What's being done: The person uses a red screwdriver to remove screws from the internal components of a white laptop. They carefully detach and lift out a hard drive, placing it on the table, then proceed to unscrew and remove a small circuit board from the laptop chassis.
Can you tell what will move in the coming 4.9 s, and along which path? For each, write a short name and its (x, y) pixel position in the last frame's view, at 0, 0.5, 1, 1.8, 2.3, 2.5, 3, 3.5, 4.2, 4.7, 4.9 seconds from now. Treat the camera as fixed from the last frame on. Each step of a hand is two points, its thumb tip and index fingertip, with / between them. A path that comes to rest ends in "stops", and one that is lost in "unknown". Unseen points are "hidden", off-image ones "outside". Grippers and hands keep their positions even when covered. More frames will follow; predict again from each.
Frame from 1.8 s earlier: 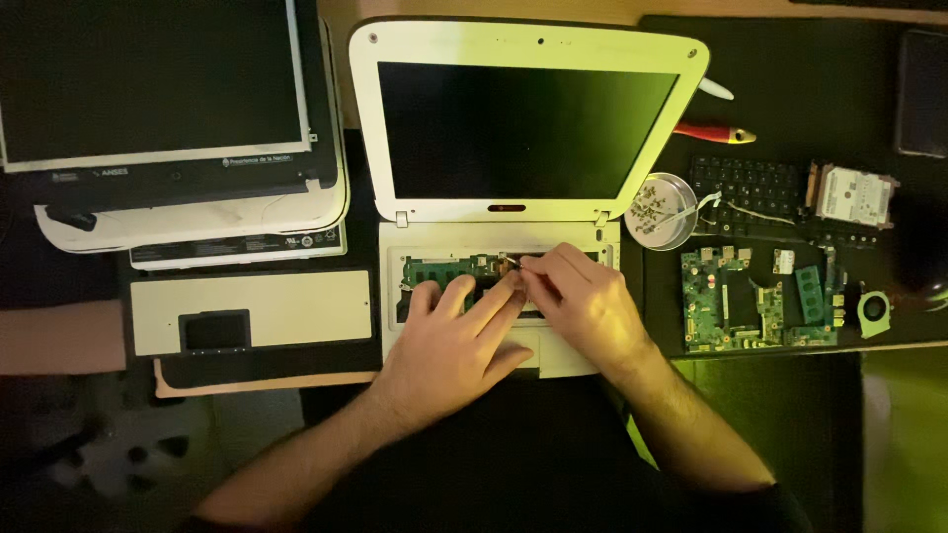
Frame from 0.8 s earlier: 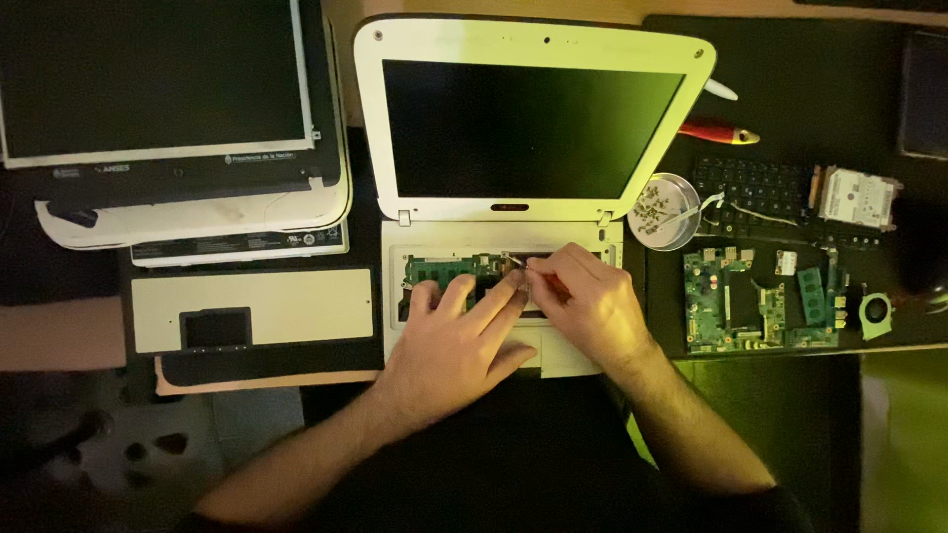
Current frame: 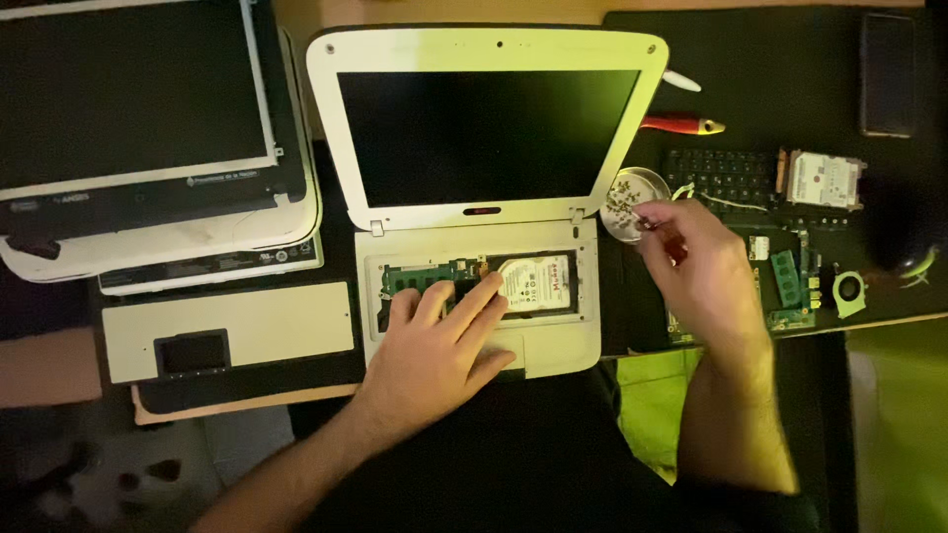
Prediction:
red screwdriver: (671, 243) (671, 234) (672, 225) (570, 272) (546, 306) (545, 298) (530, 306) (525, 308) (497, 310) (512, 305) (508, 303)
left hand: (506, 355)/(499, 303) (504, 351)/(499, 302) (504, 353)/(498, 303) (472, 339)/(460, 335) (481, 353)/(471, 320) (483, 355)/(470, 311) (485, 355)/(476, 303) (487, 356)/(472, 316) stops
right hand: (648, 233)/(640, 212) (661, 234)/(645, 206) (648, 214)/(662, 215) (572, 298)/(552, 262) (516, 318)/(548, 278) (523, 304)/(551, 277) (503, 312)/(541, 285) (497, 310)/(532, 284) (519, 316)/(505, 303) (529, 310)/(500, 276) (527, 300)/(497, 293)

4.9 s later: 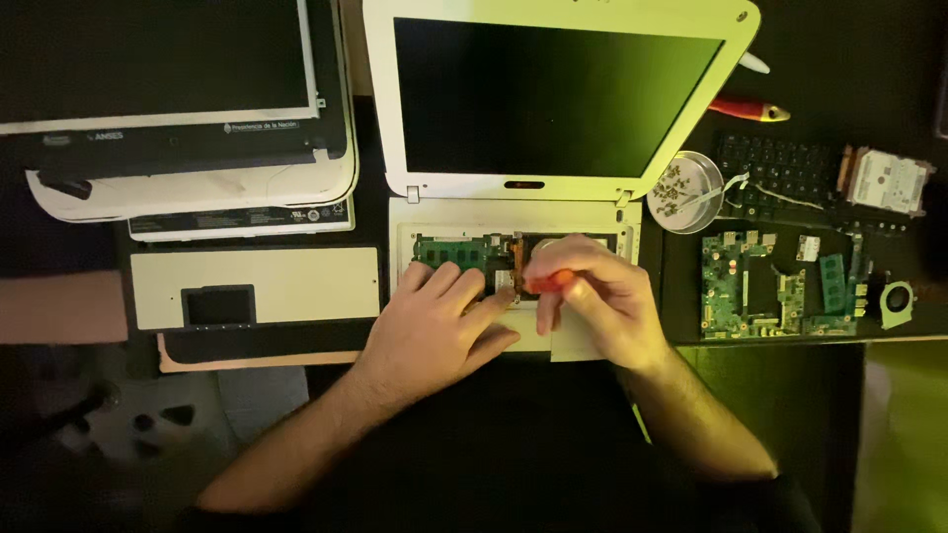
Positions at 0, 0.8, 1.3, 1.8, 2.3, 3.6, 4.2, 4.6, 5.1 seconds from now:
left hand: (514, 332)/(504, 299) (514, 332)/(508, 295) (504, 304)/(505, 296) stops
right hand: (570, 282)/(537, 272) (562, 291)/(548, 254) (585, 265)/(537, 262) (569, 272)/(531, 256) (570, 282)/(540, 240) (569, 278)/(538, 249) (555, 300)/(537, 241) (550, 303)/(545, 255) (567, 281)/(528, 260)

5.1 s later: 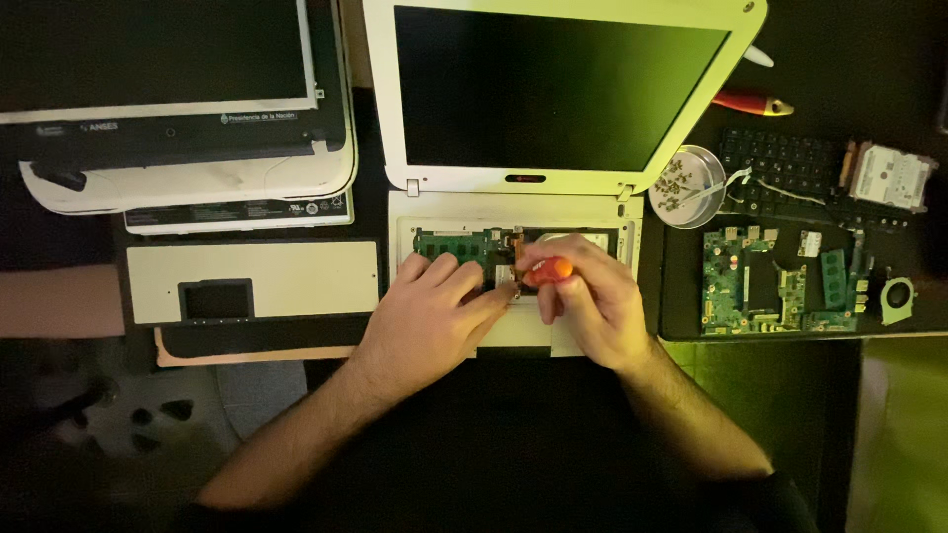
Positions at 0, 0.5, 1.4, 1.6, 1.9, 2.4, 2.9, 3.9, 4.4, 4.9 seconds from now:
red screwdriver: (545, 272) (574, 264) (761, 203) (747, 221) (627, 262) (579, 254) (578, 237) (589, 277) (540, 285) (584, 292)
right hand: (568, 274)/(528, 253) (583, 268)/(573, 250) (735, 197)/(728, 186) (707, 211)/(704, 202) (583, 257)/(594, 247) (552, 251)/(549, 244) (532, 238)/(562, 233) (544, 249)/(541, 240) (513, 240)/(520, 242) (547, 244)/(549, 242)

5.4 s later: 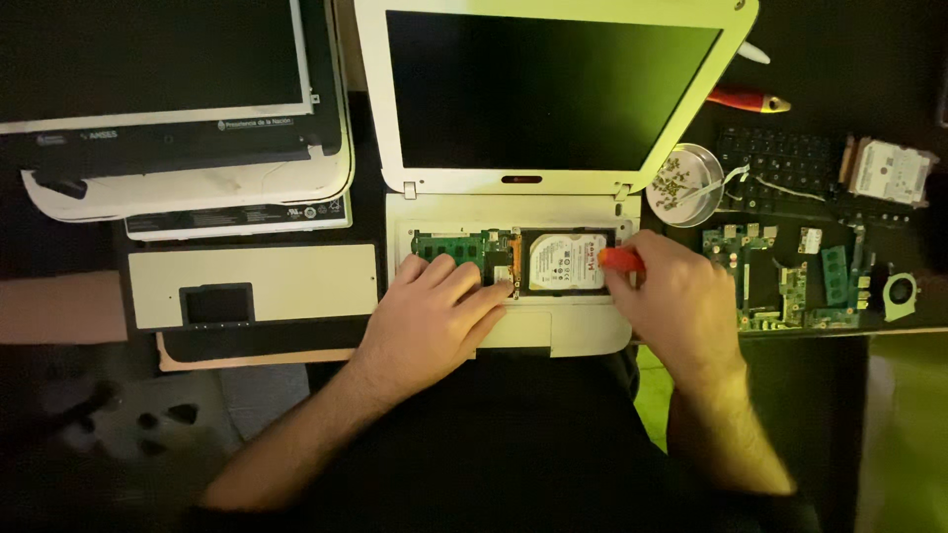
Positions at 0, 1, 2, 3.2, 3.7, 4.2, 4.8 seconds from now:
red screwdriver: (619, 261) (676, 310) (654, 335) (651, 326) (651, 338) (618, 367) (626, 369)
hard drive with white label and orange connector: (566, 262) (578, 296) (570, 300) (569, 300) (566, 301) (594, 314) (594, 320)
left hand: (508, 303)/(501, 291) (514, 307)/(510, 275) (505, 296)/(503, 287) (499, 308)/(504, 273) (537, 315)/(529, 262) (564, 319)/(564, 276) (570, 363)/(565, 268)
right hand: (607, 268)/(626, 262) (608, 289)/(629, 261) (603, 300)/(631, 281) (603, 295)/(624, 274) (596, 331)/(647, 329) (592, 333)/(630, 337) (580, 346)/(629, 345)

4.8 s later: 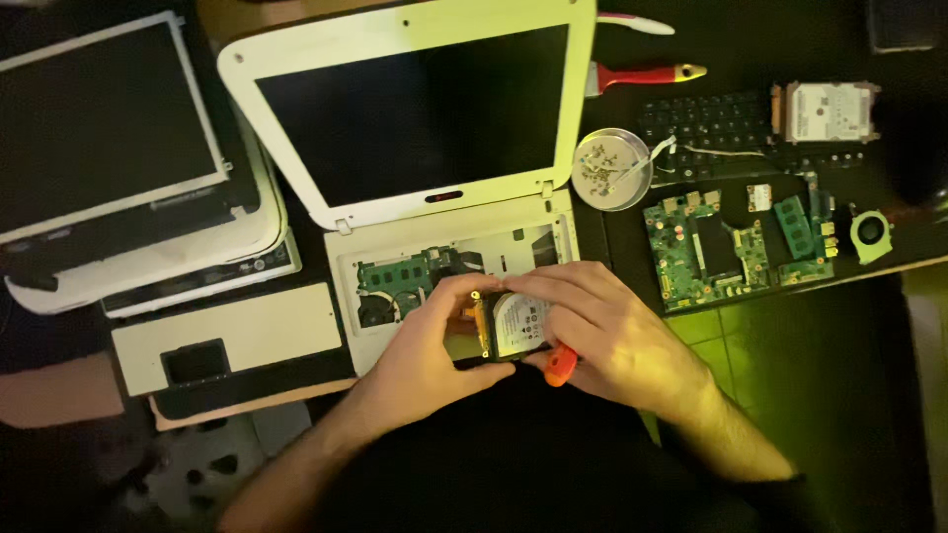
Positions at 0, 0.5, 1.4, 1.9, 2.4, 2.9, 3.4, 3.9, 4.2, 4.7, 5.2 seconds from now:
red screwdriver: (560, 364) (534, 367) (724, 298) (852, 111) (771, 241) (543, 239) (511, 232) (495, 219) (492, 229) (485, 240) (487, 242)
hard drive with white label and orange connector: (529, 321) (506, 332) (684, 263) (831, 102) (804, 112) stops
left hand: (516, 366)/(498, 275) (497, 364)/(496, 295) (646, 329)/(638, 230) (666, 306)/(665, 226) (615, 314)/(610, 306) (445, 317)/(419, 333) (445, 307)/(422, 267) (477, 323)/(445, 263) stops
right hand: (515, 349)/(558, 341) (498, 360)/(528, 349) (703, 281)/(701, 255) (828, 146)/(853, 78) (732, 246)/(729, 246) (500, 251)/(523, 216) (476, 240)/(502, 224) (455, 233)/(483, 207) (451, 237)/(485, 214) (441, 250)/(474, 226) (444, 240)/(469, 229)

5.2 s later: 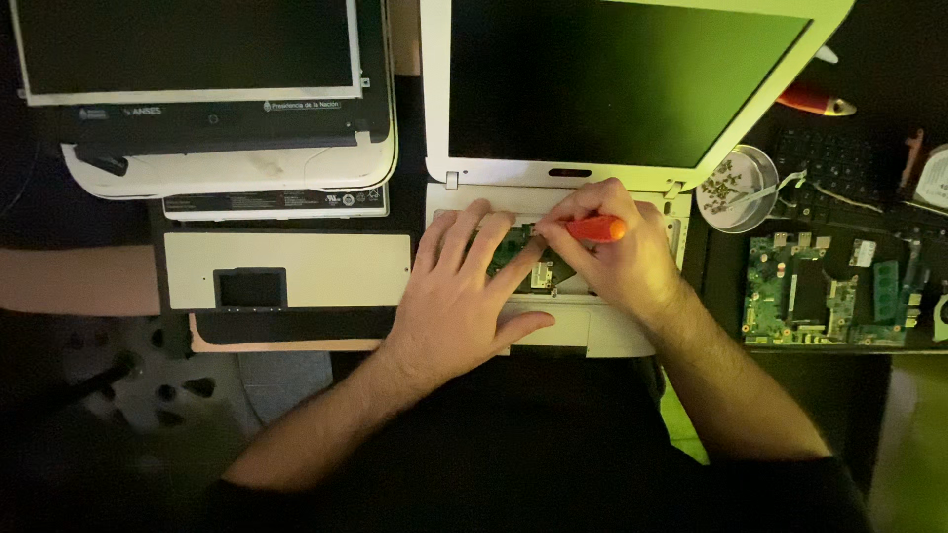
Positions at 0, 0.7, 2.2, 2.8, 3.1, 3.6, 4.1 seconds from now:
red screwdriver: (587, 230) (587, 222) (603, 219) (597, 221) (672, 210) (745, 289) (646, 292)
left hand: (556, 318)/(538, 248) (558, 315)/(540, 242) (559, 314)/(537, 244) (556, 313)/(538, 244) (549, 309)/(531, 237) (505, 289)/(490, 265) (503, 305)/(497, 293)
right hand: (536, 216)/(574, 211) (538, 219)/(579, 211) (549, 228)/(583, 209) (552, 222)/(581, 211) (626, 212)/(652, 204) (717, 276)/(736, 274) (595, 288)/(659, 266)

